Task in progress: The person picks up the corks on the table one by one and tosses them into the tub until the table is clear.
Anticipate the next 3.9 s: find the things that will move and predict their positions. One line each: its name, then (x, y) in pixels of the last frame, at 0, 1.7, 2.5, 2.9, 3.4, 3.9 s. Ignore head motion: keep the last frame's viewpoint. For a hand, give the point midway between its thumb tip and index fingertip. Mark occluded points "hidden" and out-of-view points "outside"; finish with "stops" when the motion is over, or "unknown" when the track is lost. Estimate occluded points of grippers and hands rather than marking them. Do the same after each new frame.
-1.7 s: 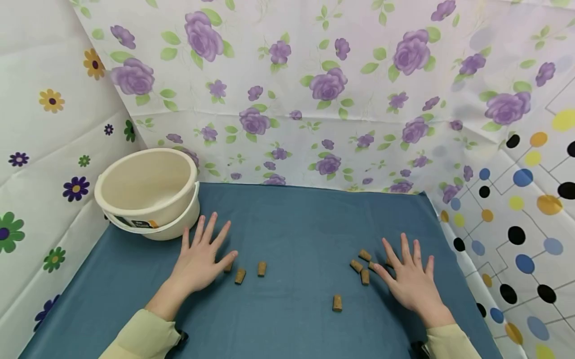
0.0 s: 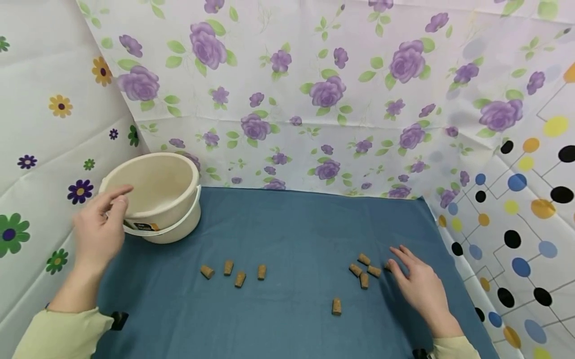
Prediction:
cream plastic bucket: (153, 196) (153, 197) (198, 201) (222, 204) (251, 209) (274, 211)
left hand: (128, 190) (112, 172) (157, 173) (179, 176) (206, 183) (229, 184)
right hand: (381, 251) (378, 254) (372, 251) stops

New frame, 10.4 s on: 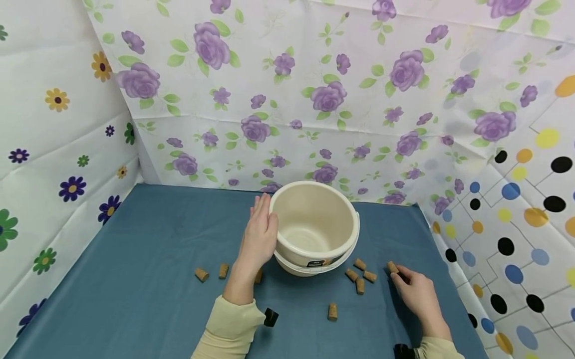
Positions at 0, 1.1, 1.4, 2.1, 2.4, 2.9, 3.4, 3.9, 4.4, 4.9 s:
brown cork: (393, 267) (390, 247) (387, 239) (373, 231) (370, 228) (358, 223) (337, 219) (324, 219) (306, 219) (295, 220)
right hand: (388, 266) (385, 247) (381, 240) (369, 233) (365, 231) (354, 225) (333, 221) (319, 220) (302, 219) (292, 222)

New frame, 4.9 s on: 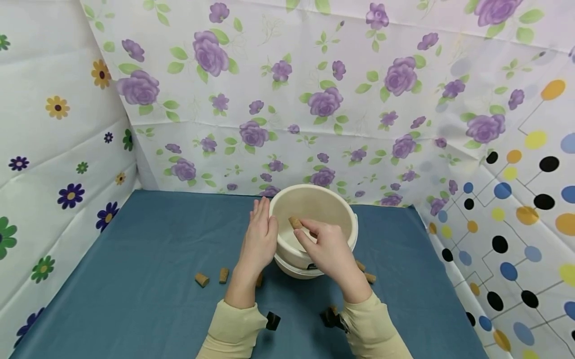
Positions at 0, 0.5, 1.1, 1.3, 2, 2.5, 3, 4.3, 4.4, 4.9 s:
brown cork: (295, 222) (289, 224) (290, 228) (290, 230) (291, 235) stops
right hand: (291, 224) (286, 225) (285, 225) (285, 225) (293, 224) (317, 228) (341, 233) (376, 253) (377, 256) (379, 265)

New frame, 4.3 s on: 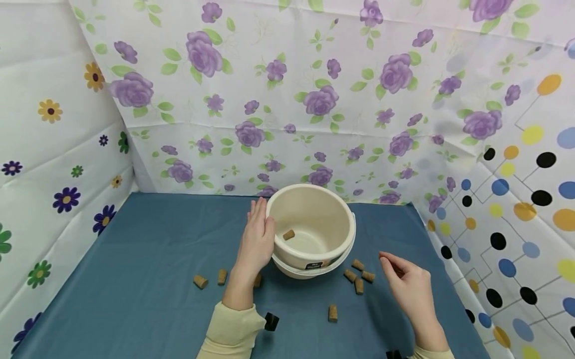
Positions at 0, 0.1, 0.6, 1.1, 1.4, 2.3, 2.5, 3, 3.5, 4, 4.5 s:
right hand: (374, 252) (375, 255) (378, 264) (371, 272) (367, 273) stops

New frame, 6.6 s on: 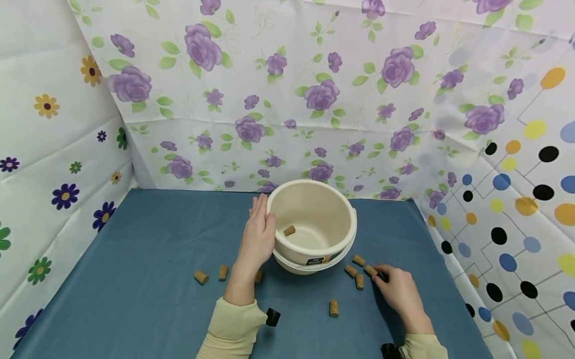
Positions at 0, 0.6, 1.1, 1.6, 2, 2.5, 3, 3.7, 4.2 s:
brown cork: (370, 270) (373, 271) (375, 269) (377, 264) (376, 258) (376, 249) (373, 241) (363, 229) (351, 227)
right hand: (368, 271) (369, 271) (372, 270) (372, 263) (371, 258) (372, 248) (369, 240) (359, 231) (347, 227)

